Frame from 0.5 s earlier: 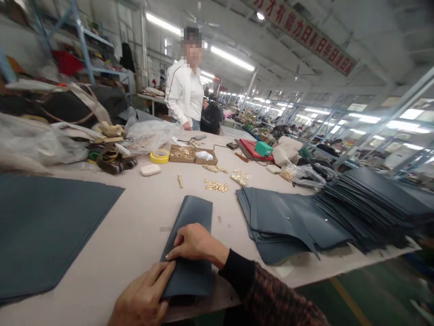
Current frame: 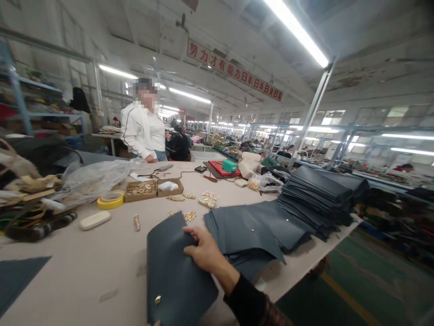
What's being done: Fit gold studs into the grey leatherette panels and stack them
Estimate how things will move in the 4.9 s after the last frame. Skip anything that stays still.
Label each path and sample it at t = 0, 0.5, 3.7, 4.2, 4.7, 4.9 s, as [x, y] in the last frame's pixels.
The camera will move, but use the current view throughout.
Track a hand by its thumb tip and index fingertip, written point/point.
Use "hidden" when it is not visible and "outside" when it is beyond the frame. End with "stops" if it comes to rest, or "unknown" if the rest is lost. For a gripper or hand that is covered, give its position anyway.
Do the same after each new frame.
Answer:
grey leatherette panel: [176, 272] [257, 232] hidden [201, 248] stops
grey leatherette panel: [17, 281] [17, 281] outside outside outside outside
small gold stud: [158, 300] [249, 231] hidden hidden hidden hidden
right hand: [185, 252]/[182, 228] [259, 219]/[260, 214] unknown

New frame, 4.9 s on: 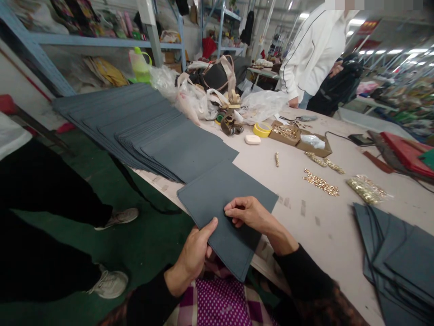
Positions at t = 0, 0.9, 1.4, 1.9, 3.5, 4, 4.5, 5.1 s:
grey leatherette panel: [227, 213] [284, 213] [289, 214] [284, 211] [281, 214] [291, 214] outside outside
small gold stud: hidden hidden hidden hidden hidden [274, 216] outside outside
left hand: [218, 219]/[220, 219] [240, 233]/[257, 211] [236, 230]/[253, 213] [240, 234]/[256, 215] [247, 231]/[255, 221] unknown
right hand: [224, 214]/[226, 214] [266, 211]/[260, 214] [318, 189]/[312, 183] [308, 179]/[304, 179] [251, 214]/[255, 218] [270, 210]/[277, 199] outside [279, 251]/[267, 243]

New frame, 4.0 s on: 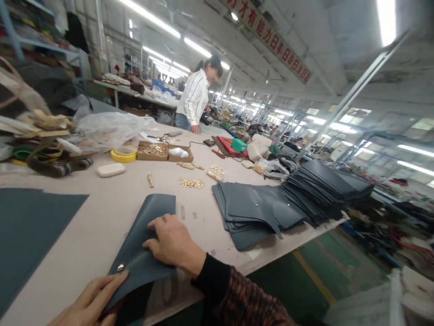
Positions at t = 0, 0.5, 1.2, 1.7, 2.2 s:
grey leatherette panel: [144, 246] [228, 198] [252, 209] stops
grey leatherette panel: [34, 240] [34, 240] [34, 240] [34, 240] [1, 299]
small gold stud: [120, 267] [225, 201] [253, 206] hidden hidden
right hand: [142, 247]/[149, 228] [243, 189]/[243, 171] [141, 298]/[127, 303] [119, 300]/[125, 305] [130, 278]/[139, 272]

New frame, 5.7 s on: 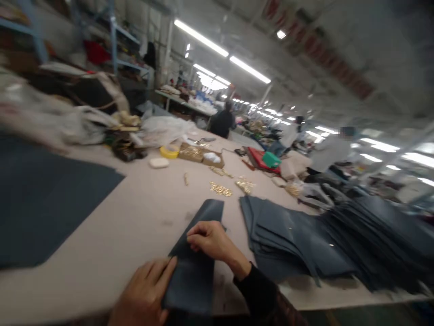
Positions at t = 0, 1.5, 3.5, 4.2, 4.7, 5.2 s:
grey leatherette panel: [197, 263] [203, 259] [302, 219] [280, 234] stops
left hand: [159, 300]/[180, 265] [173, 294]/[180, 270] [293, 234]/[307, 228] [269, 215]/[257, 214] [270, 219]/[265, 220] [274, 224]/[266, 221]
right hand: [191, 239]/[190, 240] [175, 265]/[175, 271] [328, 214]/[311, 205] [297, 229]/[303, 224] [288, 227]/[290, 221] [293, 232]/[293, 223]

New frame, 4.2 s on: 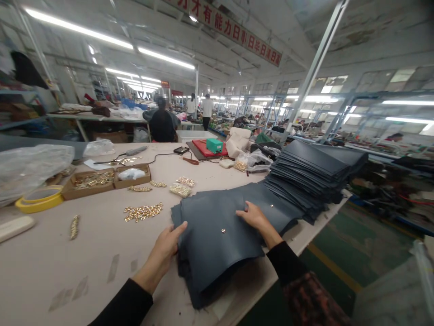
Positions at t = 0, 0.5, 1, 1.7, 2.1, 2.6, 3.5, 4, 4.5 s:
grey leatherette panel: [217, 231] [213, 233] [215, 235] [195, 266] [196, 265] [184, 236] [192, 211] [189, 278] [187, 260]
stack of grey leatherette panels: [216, 243] [213, 244] [214, 244] [195, 276] [198, 273] [184, 237] [194, 200] [193, 258] [191, 244]
small gold stud: [223, 230] [218, 231] [219, 234] [209, 262] [208, 264] [203, 259] [199, 266] [198, 300] [187, 290]
left hand: [189, 223]/[183, 224] [191, 227]/[190, 228] [199, 229]/[196, 227] [178, 261]/[164, 250] [174, 259]/[170, 251] unknown
right hand: [236, 213]/[243, 202] [227, 215]/[231, 206] [231, 219]/[235, 206] [206, 227]/[214, 218] [209, 224]/[214, 227] [208, 234]/[218, 230] [226, 222]/[227, 202] [220, 237]/[222, 213] [216, 232]/[219, 209]

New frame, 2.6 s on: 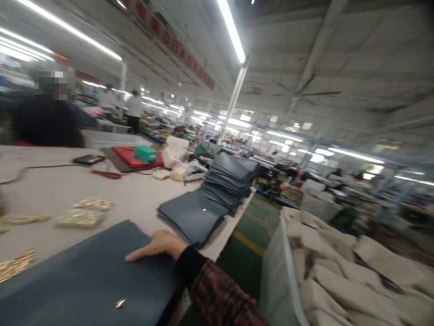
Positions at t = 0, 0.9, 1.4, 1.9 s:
grey leatherette panel: [88, 285] [101, 244] outside [88, 316]
stack of grey leatherette panels: [89, 288] [96, 236] [92, 317] [89, 298]
small gold stud: [121, 303] [107, 312] outside outside
right hand: [131, 266]/[147, 256] [150, 243]/[154, 220] [144, 262]/[149, 234] [138, 259]/[146, 231]

